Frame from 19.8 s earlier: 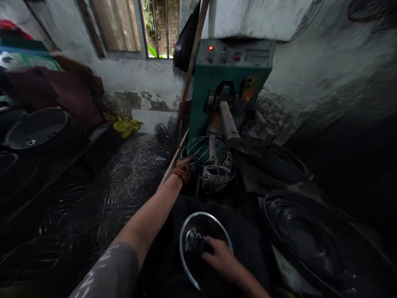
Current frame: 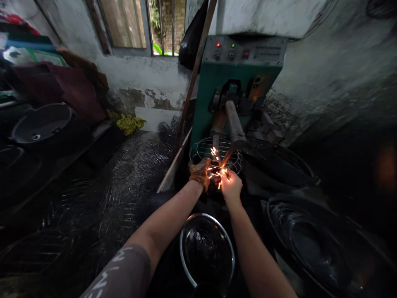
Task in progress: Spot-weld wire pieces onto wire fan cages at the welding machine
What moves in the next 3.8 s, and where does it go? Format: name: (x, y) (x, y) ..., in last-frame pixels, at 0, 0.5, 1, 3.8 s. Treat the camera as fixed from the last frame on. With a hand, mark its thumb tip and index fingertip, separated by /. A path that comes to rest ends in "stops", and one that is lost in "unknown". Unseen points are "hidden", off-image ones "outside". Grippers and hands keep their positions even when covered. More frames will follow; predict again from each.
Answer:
right hand: (221, 170)/(219, 172) (207, 256)/(197, 246) (205, 239)/(200, 235) (211, 227)/(207, 223)

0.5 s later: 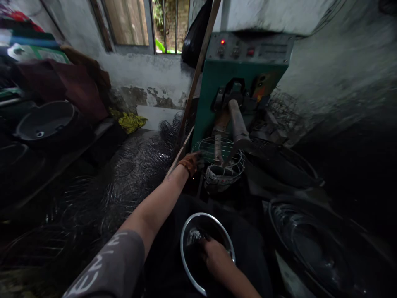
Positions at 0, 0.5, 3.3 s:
right hand: (208, 255)/(197, 245) (205, 239)/(200, 234) (212, 227)/(207, 223)

